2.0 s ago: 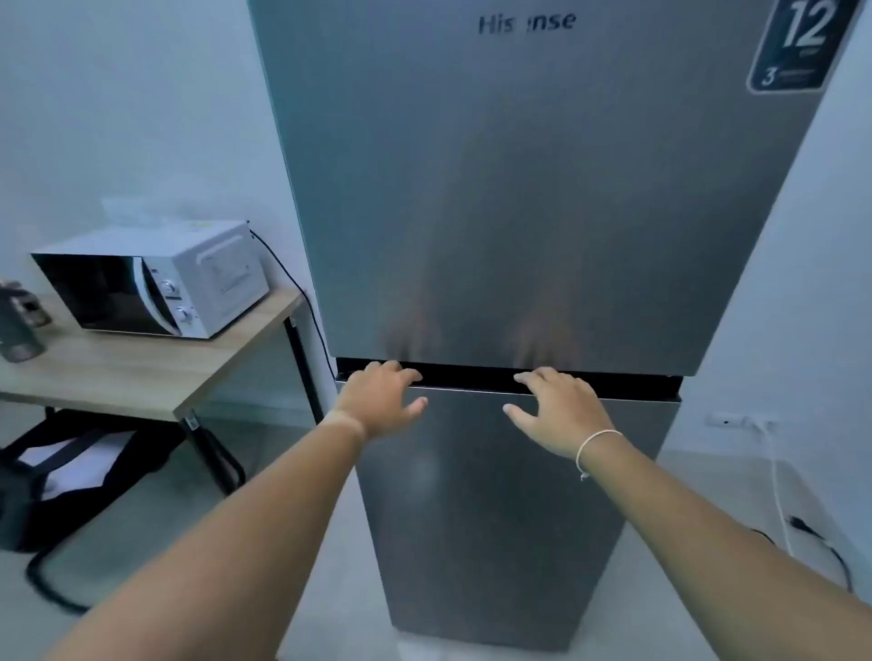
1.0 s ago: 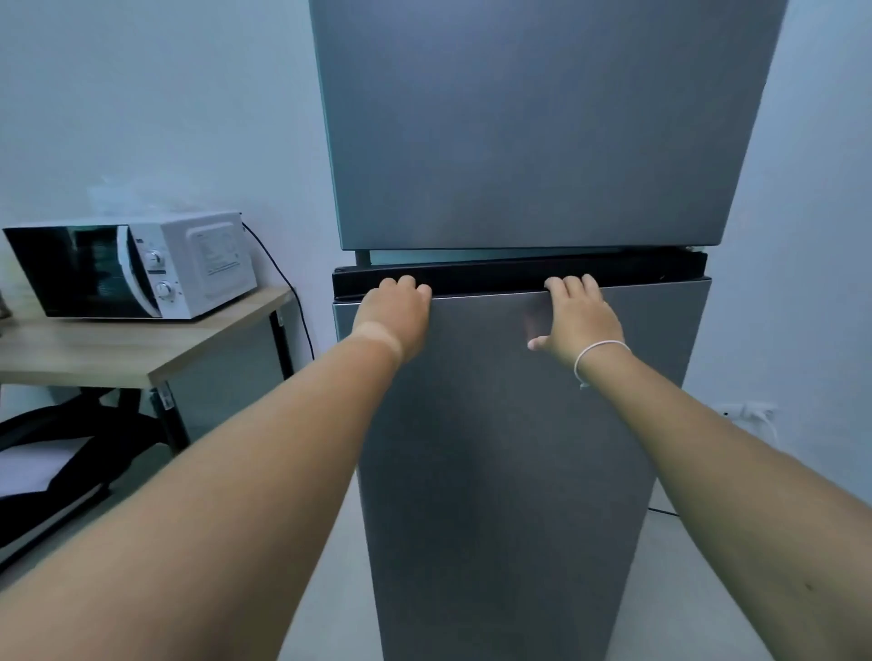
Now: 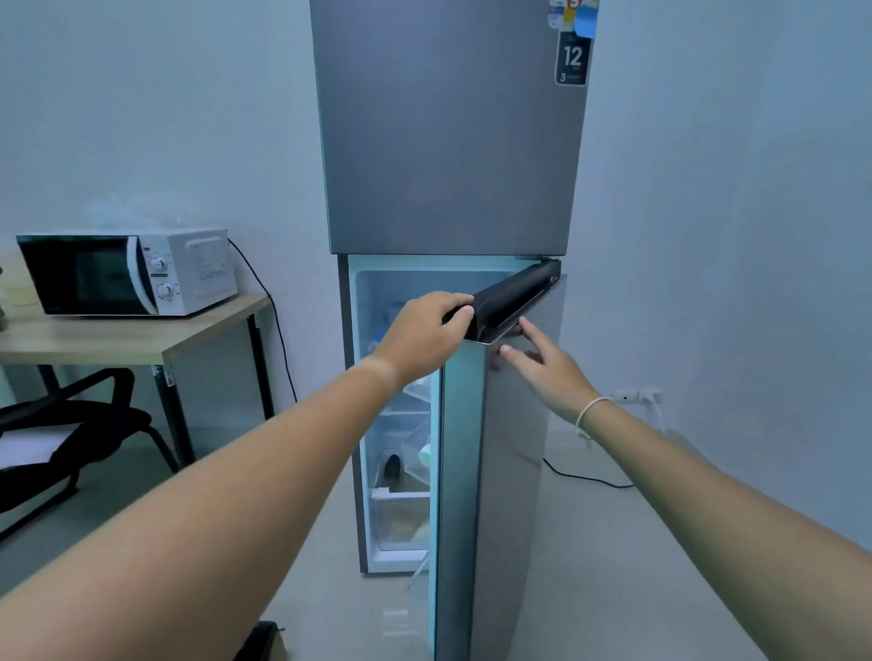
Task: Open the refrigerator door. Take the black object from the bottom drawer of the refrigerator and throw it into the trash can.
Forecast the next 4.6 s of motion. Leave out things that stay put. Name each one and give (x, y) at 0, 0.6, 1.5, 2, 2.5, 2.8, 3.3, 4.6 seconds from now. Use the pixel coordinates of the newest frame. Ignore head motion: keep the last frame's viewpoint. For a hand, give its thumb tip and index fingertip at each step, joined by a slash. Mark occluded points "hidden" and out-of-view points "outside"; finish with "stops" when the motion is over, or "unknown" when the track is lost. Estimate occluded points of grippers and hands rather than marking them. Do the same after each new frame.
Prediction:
grey lower refrigerator door: (497, 470) (563, 487) (613, 493) (637, 440) stops
left hand: (466, 308)/(475, 298) (527, 430)/(530, 380) (520, 449)/(518, 403) (414, 496)/(416, 462) (402, 483)/(404, 459) (403, 460)/(401, 440) (400, 450)/(398, 436) (389, 467)/(390, 466)
right hand: (502, 345)/(517, 314) (634, 312)/(616, 328) (604, 343)/(601, 318) (451, 481)/(452, 465) (447, 482)/(451, 471) (441, 467)/(449, 456) (428, 463)/(436, 453) (404, 469)/(403, 466)

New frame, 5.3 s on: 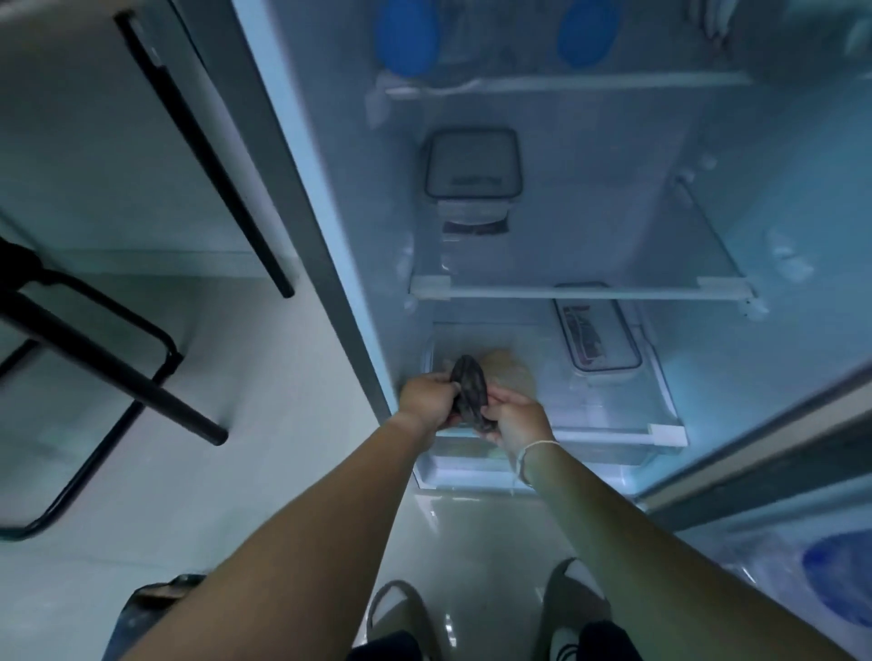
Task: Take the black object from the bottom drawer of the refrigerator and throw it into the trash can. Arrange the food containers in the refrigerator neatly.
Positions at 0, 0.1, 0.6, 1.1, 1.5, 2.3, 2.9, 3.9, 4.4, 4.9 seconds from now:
black oval object: (470, 391) (462, 405) (293, 525) outside outside hidden hidden hidden hidden hidden
left hand: (454, 392)/(470, 384) (446, 403)/(462, 393) (268, 539)/(290, 527) outside outside (165, 526)/(192, 487) (483, 414)/(478, 385) (510, 370)/(499, 336) (555, 370)/(543, 358) (577, 346)/(552, 336)
right hand: (485, 421)/(478, 393) (478, 435)/(471, 403) (317, 565)/(309, 518) outside outside (215, 507)/(229, 473) (579, 426)/(571, 396) (628, 398)/(612, 369) (625, 378)/(608, 375) (630, 349)/(647, 344)

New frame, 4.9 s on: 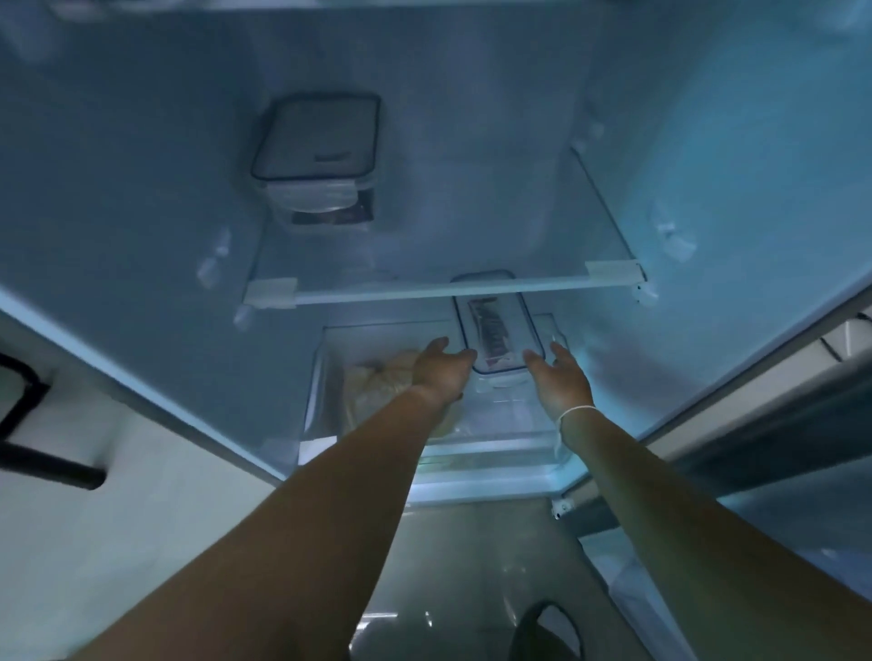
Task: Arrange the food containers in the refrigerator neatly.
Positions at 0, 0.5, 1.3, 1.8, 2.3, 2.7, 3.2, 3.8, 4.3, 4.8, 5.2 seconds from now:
clear rectangular food container with red label: (496, 327) (494, 333) (477, 383) (465, 440) (454, 323) (448, 216) (442, 185) (428, 139) (419, 123) (405, 107) (405, 107)
clear square food container with grey lid: (319, 154) (319, 154) (319, 154) (319, 154) (319, 154) (319, 154) (305, 131) (310, 140) (302, 133) (275, 124) (275, 124)
left hand: (470, 348)/(448, 337) (478, 354)/(450, 347) (454, 392)/(453, 410) (425, 460)/(428, 446) (408, 345)/(366, 302) (410, 229)/(370, 222) (328, 148)/(336, 120) (339, 199)/(338, 145) (339, 207)/(339, 148) (312, 180)/(317, 114) (276, 165)/(292, 70)
right hand: (527, 347)/(549, 338) (525, 349)/(530, 358) (507, 410)/(521, 428) (511, 475)/(528, 434) (519, 367)/(540, 325) (503, 257)/(533, 226) (489, 227)/(504, 216) (472, 170)/(484, 164) (469, 154)/(474, 153) (483, 107)/(518, 138) (426, 64)/(440, 106)

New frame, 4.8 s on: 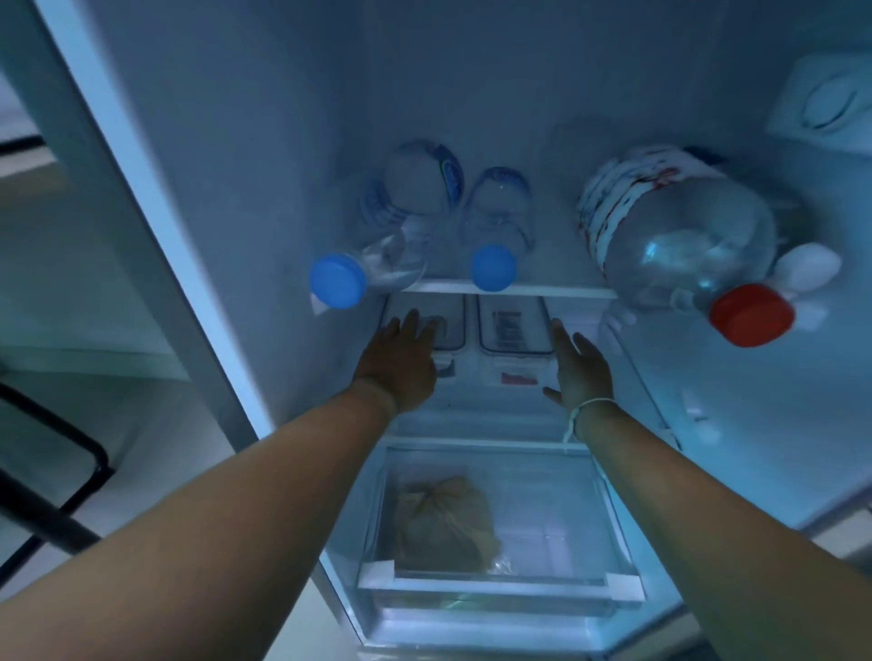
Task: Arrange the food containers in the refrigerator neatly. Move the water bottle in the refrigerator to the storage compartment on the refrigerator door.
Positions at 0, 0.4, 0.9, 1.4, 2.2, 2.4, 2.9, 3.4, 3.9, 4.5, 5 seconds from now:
large water bottle with blue cap: (391, 221) (391, 221) (391, 221) (407, 182) (406, 214) (409, 213) (406, 212) (419, 219) (448, 235) (538, 233) (531, 211)
small water bottle with blue cap and blue label: (497, 225) (497, 225) (497, 225) (497, 225) (497, 226) (498, 231) (509, 246) (539, 281) (639, 418) (688, 513) (654, 498)
left hand: (426, 357)/(432, 311) (433, 373)/(443, 312) (409, 365)/(423, 317) (394, 230)/(402, 184) (438, 192)/(414, 152) (438, 192)/(415, 161) (433, 204)/(409, 171) (455, 227)/(398, 168) (502, 242)/(436, 189) (612, 237)/(518, 175) (607, 210)/(524, 156)
right hand: (551, 321)/(570, 333) (535, 330)/(532, 337) (508, 301)/(512, 347) (523, 231)/(525, 221) (463, 205)/(496, 190) (465, 205)/(506, 175) (465, 248)/(518, 198) (512, 262)/(552, 208) (621, 442)/(651, 324) (685, 528)/(698, 442) (651, 499)/(665, 439)

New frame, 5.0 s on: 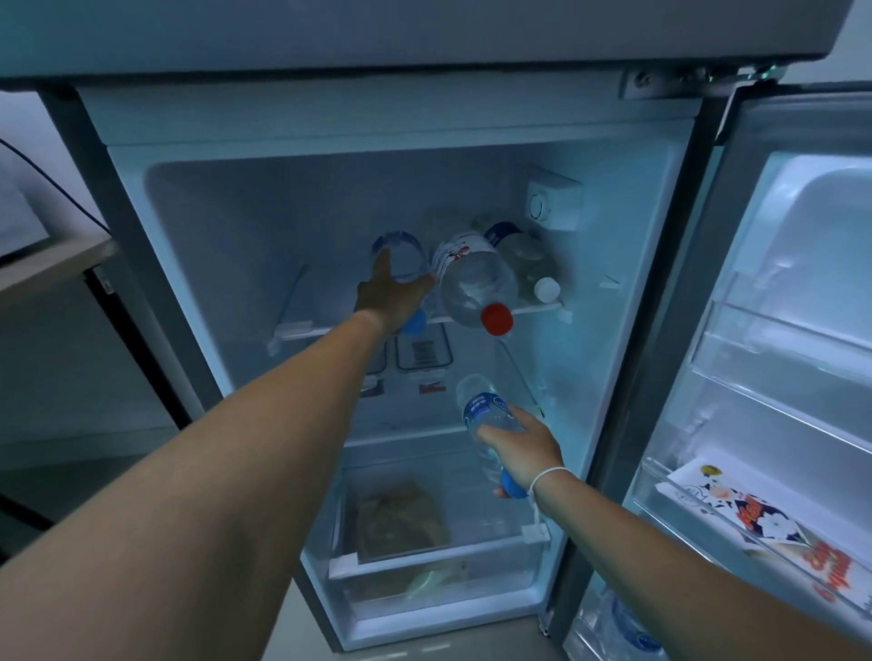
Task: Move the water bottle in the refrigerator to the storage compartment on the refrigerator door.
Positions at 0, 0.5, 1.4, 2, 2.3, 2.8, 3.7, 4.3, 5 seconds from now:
small water bottle with blue cap and blue label: (492, 432) (477, 436) (611, 625) outside outside outside outside outside outside
left hand: (432, 272)/(389, 243) (404, 278)/(360, 249) (658, 511)/(648, 444) outside outside outside outside outside outside
right hand: (479, 427)/(497, 398) (461, 431)/(480, 405) outside/(636, 606) outside outside outside outside outside outside

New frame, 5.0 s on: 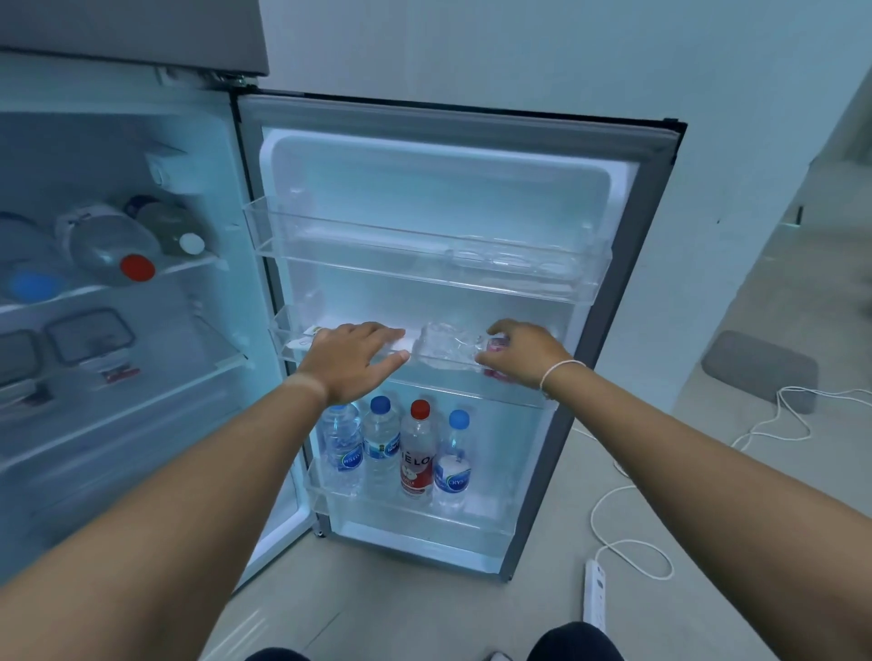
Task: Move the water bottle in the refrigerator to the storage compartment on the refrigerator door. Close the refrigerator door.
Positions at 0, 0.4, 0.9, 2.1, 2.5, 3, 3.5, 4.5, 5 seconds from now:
grey lower refrigerator door: (439, 327) (439, 327) (439, 327) (439, 327) (439, 327) (439, 327) (439, 327) (463, 335) (454, 418)
clear bottle with pink label and white cap: (477, 349) (475, 351) (495, 330) (490, 485) (485, 477) (488, 472) (499, 492) stops
left hand: (403, 352)/(403, 329) (403, 352)/(402, 330) (402, 351)/(401, 331) (405, 350)/(403, 328) (404, 350)/(404, 328) (404, 350)/(404, 329) (402, 348)/(403, 331) (390, 356)/(388, 337) (355, 407)/(340, 370)
right hand: (478, 354)/(484, 335) (469, 362)/(492, 366) (492, 355)/(511, 320) (496, 489)/(490, 473) (488, 472)/(484, 463) (491, 469)/(483, 445) (554, 462)/(551, 471) (603, 339)/(590, 338) (549, 452)/(571, 440)

